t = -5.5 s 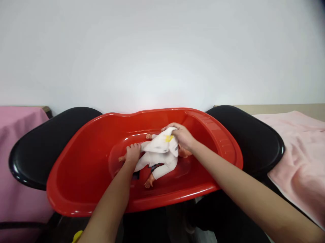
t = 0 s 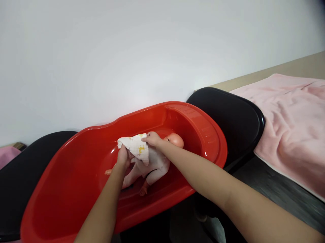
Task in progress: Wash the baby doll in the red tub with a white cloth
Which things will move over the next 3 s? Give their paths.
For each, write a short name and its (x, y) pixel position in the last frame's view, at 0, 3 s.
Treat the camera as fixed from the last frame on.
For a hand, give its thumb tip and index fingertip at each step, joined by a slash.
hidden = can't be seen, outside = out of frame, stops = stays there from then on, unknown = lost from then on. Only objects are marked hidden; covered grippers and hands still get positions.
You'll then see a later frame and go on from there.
white cloth with yellow print: (136, 147) (140, 154)
left hand: (128, 141)/(134, 139) (126, 141)/(126, 139)
right hand: (142, 141)/(145, 140) (143, 149)/(144, 144)

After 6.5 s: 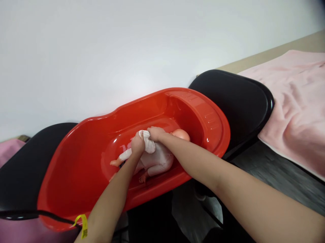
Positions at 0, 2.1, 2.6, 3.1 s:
right hand: (149, 136)/(149, 135) (148, 135)/(148, 138) (146, 134)/(146, 140) (145, 138)/(147, 142)

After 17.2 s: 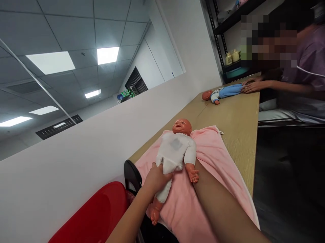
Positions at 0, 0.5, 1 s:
baby doll with white body: (175, 151) (176, 151) (182, 155)

